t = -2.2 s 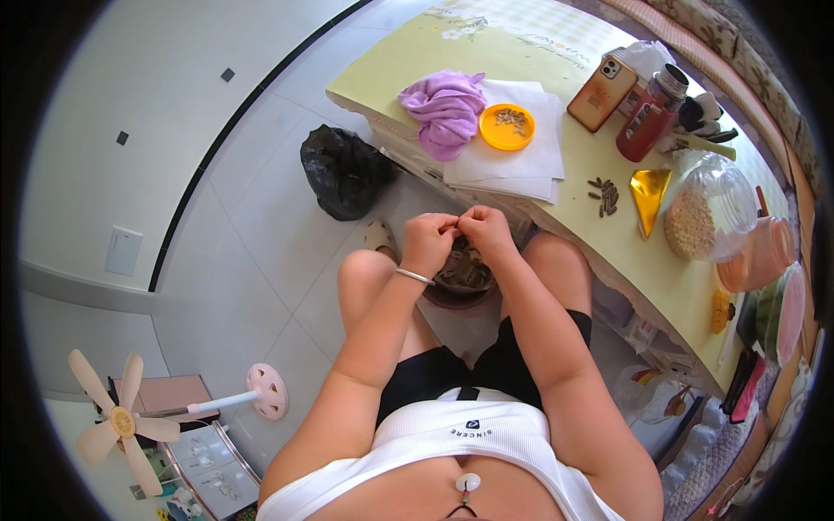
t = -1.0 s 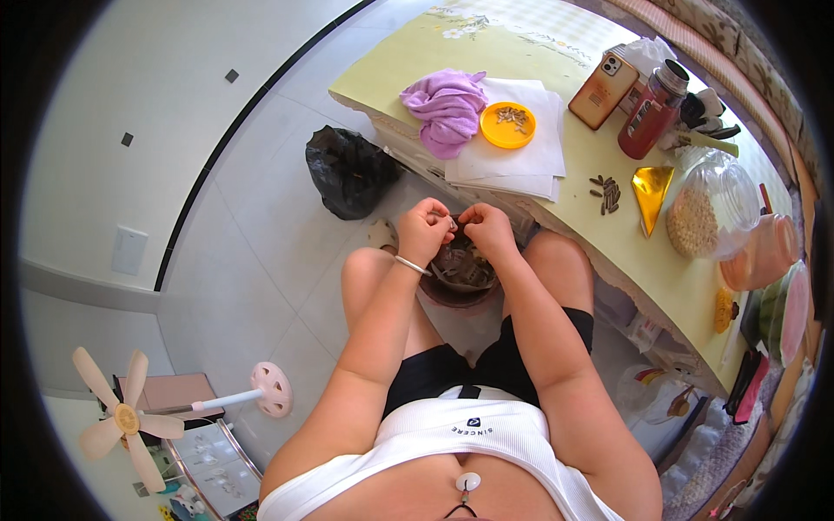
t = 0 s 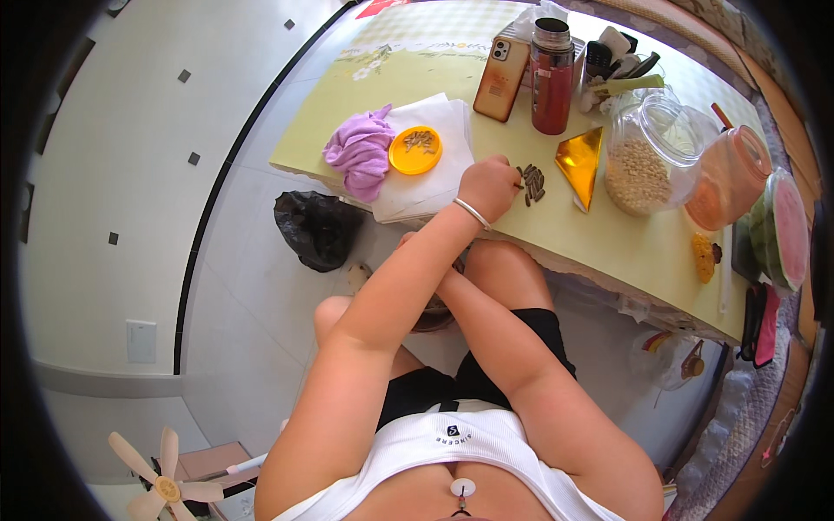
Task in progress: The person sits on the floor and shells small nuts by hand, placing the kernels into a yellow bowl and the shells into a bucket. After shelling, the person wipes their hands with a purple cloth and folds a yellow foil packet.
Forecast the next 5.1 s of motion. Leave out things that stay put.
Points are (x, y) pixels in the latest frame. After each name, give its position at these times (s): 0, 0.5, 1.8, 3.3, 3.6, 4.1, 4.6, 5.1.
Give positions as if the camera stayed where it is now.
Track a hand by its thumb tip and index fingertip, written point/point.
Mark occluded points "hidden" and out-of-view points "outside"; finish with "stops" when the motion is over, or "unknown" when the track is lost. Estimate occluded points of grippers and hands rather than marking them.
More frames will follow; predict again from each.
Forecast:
sunflower seed: (519, 185) (395, 221) (404, 254) (404, 254) (391, 168) hidden hidden hidden
sunflower seed: hidden hidden hidden hidden hidden (534, 169) (398, 219) (397, 248)
left hand: (515, 186)/(516, 186) (388, 226)/(390, 215) (404, 260)/(404, 253) (395, 255)/(394, 254) (388, 170)/(387, 168) (528, 172)/(527, 166) (396, 222)/(394, 216) (392, 254)/(393, 246)
right hand: (399, 245)/(396, 243) (400, 245)/(402, 244) (404, 251)/(407, 254) (416, 252)/(413, 249) (404, 253)/(405, 253) (411, 241)/(406, 242) (396, 251)/(395, 251) (398, 249)/(400, 250)

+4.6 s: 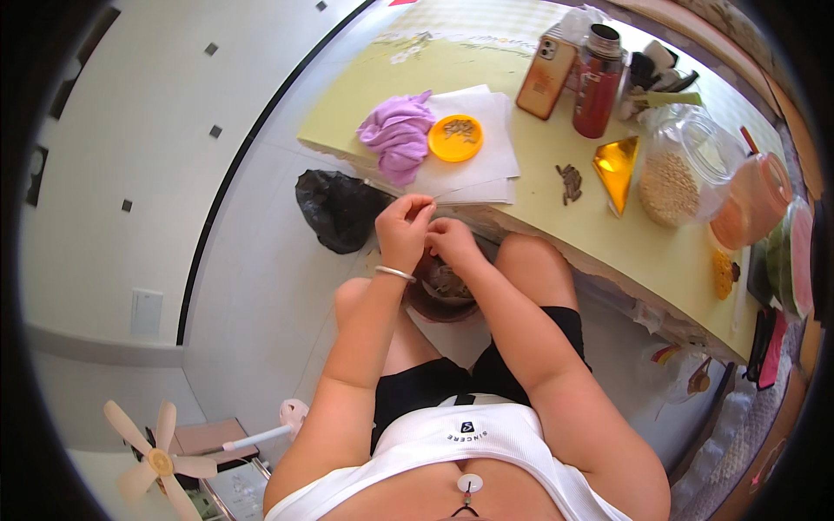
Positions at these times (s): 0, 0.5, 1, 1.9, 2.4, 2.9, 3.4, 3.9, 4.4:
sunflower seed: (433, 204) (427, 235) (429, 241) (429, 242) (433, 245) (428, 160) hidden hidden hidden
sunflower seed: hidden hidden hidden hidden hidden hidden (570, 186) (567, 171) (427, 233)
left hand: (431, 208)/(429, 201) (422, 241)/(423, 232) (426, 245)/(426, 236) (427, 247)/(427, 237) (430, 248)/(430, 244) (429, 163)/(426, 163) (569, 194)/(565, 184) (562, 170)/(563, 166) (419, 239)/(420, 232)
right hand: (424, 237)/(423, 238) (428, 235)/(430, 237) (429, 240)/(434, 243) (430, 240)/(433, 242) (440, 243)/(441, 243) (437, 239)/(437, 238) (422, 241)/(424, 236) stops

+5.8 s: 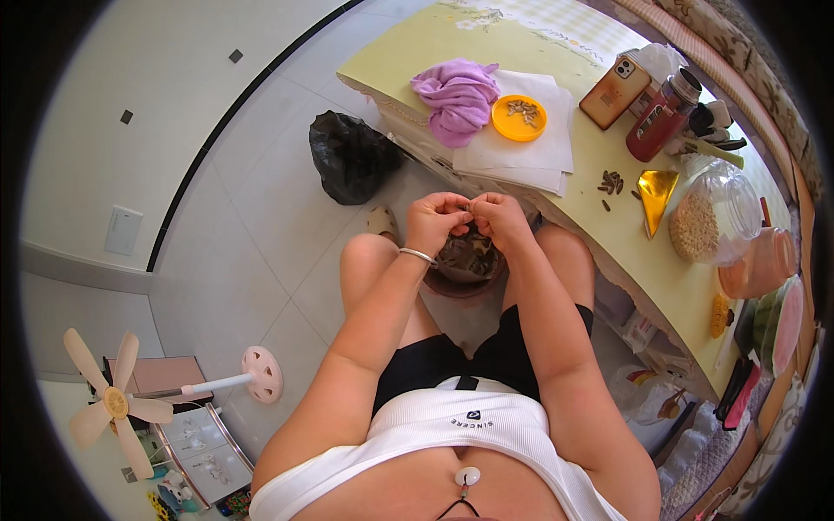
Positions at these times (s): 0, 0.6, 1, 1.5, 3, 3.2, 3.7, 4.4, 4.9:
sunflower seed: (468, 207) (465, 208) (459, 218) (510, 113) hidden hidden hidden hidden hidden
left hand: (468, 212)/(467, 201) (461, 205)/(459, 200) (456, 223)/(458, 221) (509, 111)/(510, 108) (461, 207)/(467, 201) (462, 210)/(469, 200) (460, 209)/(461, 200) (458, 197)/(458, 195) (585, 171)/(582, 165)
right hand: (471, 205)/(474, 207) (474, 203)/(475, 205) (480, 210)/(474, 208) (462, 210)/(460, 212) (466, 201)/(467, 204) (467, 204)/(469, 208) (468, 205)/(470, 208) (468, 210)/(467, 208) (456, 195)/(460, 185)

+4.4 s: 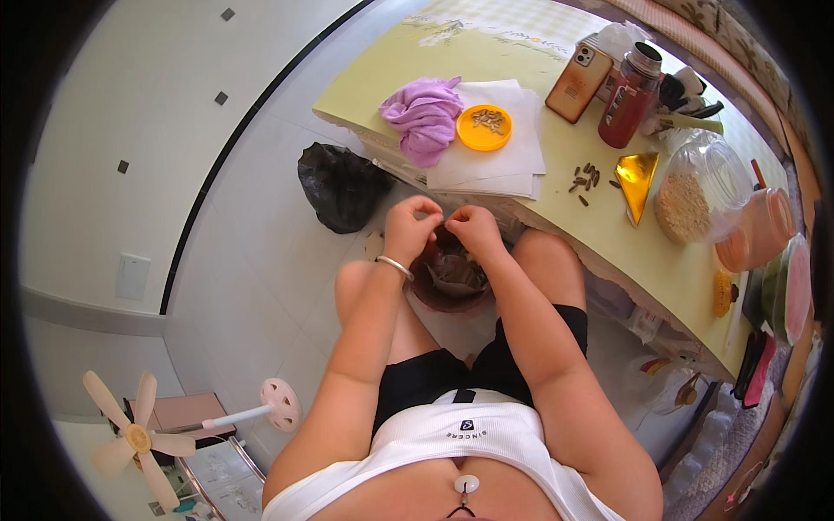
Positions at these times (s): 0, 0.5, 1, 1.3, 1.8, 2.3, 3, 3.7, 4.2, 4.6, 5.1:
sunflower seed: hidden (575, 190) (529, 167) (436, 212) (447, 221) (446, 226) (442, 226) (444, 204) hidden hidden hidden
sunflower seed: hidden hidden hidden hidden hidden hidden hidden hidden hidden (584, 171) (455, 212)
left hand: (439, 215)/(438, 213) (560, 170)/(557, 164) (527, 171)/(527, 172) (430, 213)/(432, 205) (444, 226)/(445, 219) (444, 230)/(443, 219) (439, 227)/(437, 220) (441, 207)/(442, 204) (574, 172)/(573, 166) (576, 177)/(577, 175) (452, 210)/(453, 202)
right hand: (452, 225)/(452, 223) (440, 212)/(442, 202) (442, 219)/(444, 205) (442, 214)/(442, 216) (448, 219)/(450, 223) (447, 224)/(453, 224) (447, 223)/(450, 226) (453, 222)/(451, 220) (432, 213)/(438, 193) (430, 221)/(429, 224) (457, 204)/(447, 204)

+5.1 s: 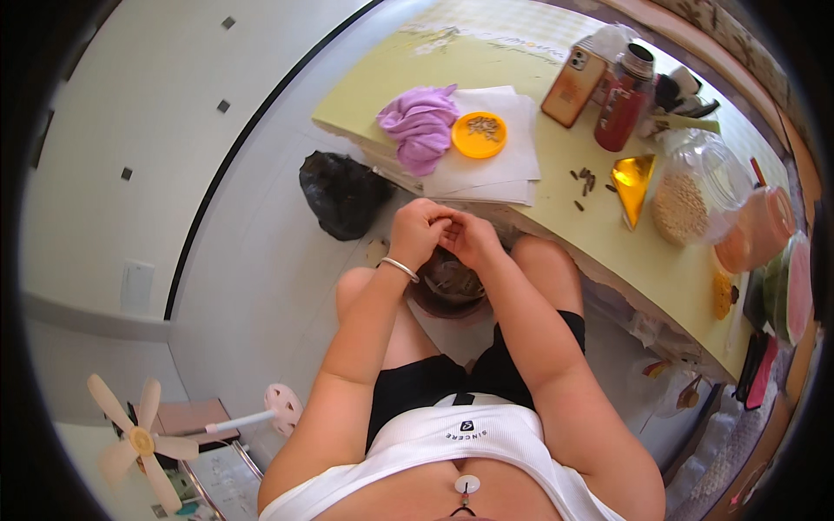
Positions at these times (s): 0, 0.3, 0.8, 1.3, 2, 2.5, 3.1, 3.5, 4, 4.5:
sunflower seed: (450, 220) (442, 231) (443, 230) (442, 232) (440, 233) (439, 235) (435, 236) (440, 236) (431, 218) hidden
left hand: (446, 219)/(448, 210) (435, 234)/(437, 223) (436, 236)/(440, 228) (441, 238)/(441, 233) (435, 236)/(436, 228) (432, 235)/(435, 226) (432, 236)/(432, 227) (436, 234)/(437, 229) (430, 219)/(429, 218) (453, 192)/(455, 187)
right hand: (452, 212)/(442, 212) (449, 223)/(441, 228) (443, 231)/(443, 234) (442, 233)/(445, 236) (444, 234)/(442, 232) (442, 233)/(442, 233) (440, 233)/(442, 234) (443, 233)/(445, 234) (452, 232)/(448, 231) (455, 220)/(447, 214)

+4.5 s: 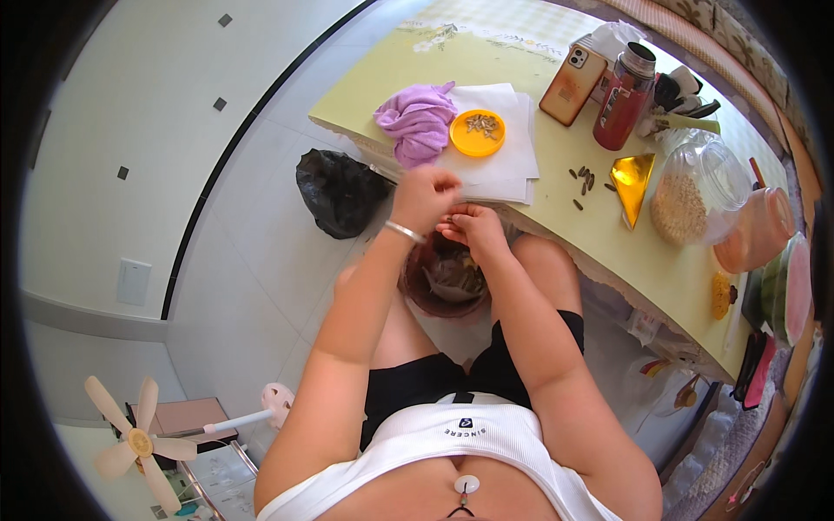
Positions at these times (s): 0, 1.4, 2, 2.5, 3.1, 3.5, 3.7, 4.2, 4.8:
sunflower seed: hidden (444, 228) (447, 227) (440, 230) (466, 125) hidden hidden hidden hidden
small handful of sunflower seeds: hidden hidden hidden (584, 176) (584, 176) (594, 176) (590, 181) (608, 187) (538, 150)
left hand: (454, 189)/(456, 184) (440, 233)/(440, 230) (442, 230)/(442, 222) (434, 224)/(434, 221) (468, 129)/(467, 124) (589, 186)/(588, 166) (592, 190)/(591, 176) (604, 191)/(601, 185) (536, 152)/(533, 151)
right hand: (455, 218)/(446, 211) (444, 229)/(445, 230) (450, 226)/(453, 226) (455, 231)/(449, 228) (441, 226)/(439, 228) (443, 226)/(439, 228) (427, 228)/(426, 231) (431, 230)/(432, 231) (450, 200)/(443, 201)

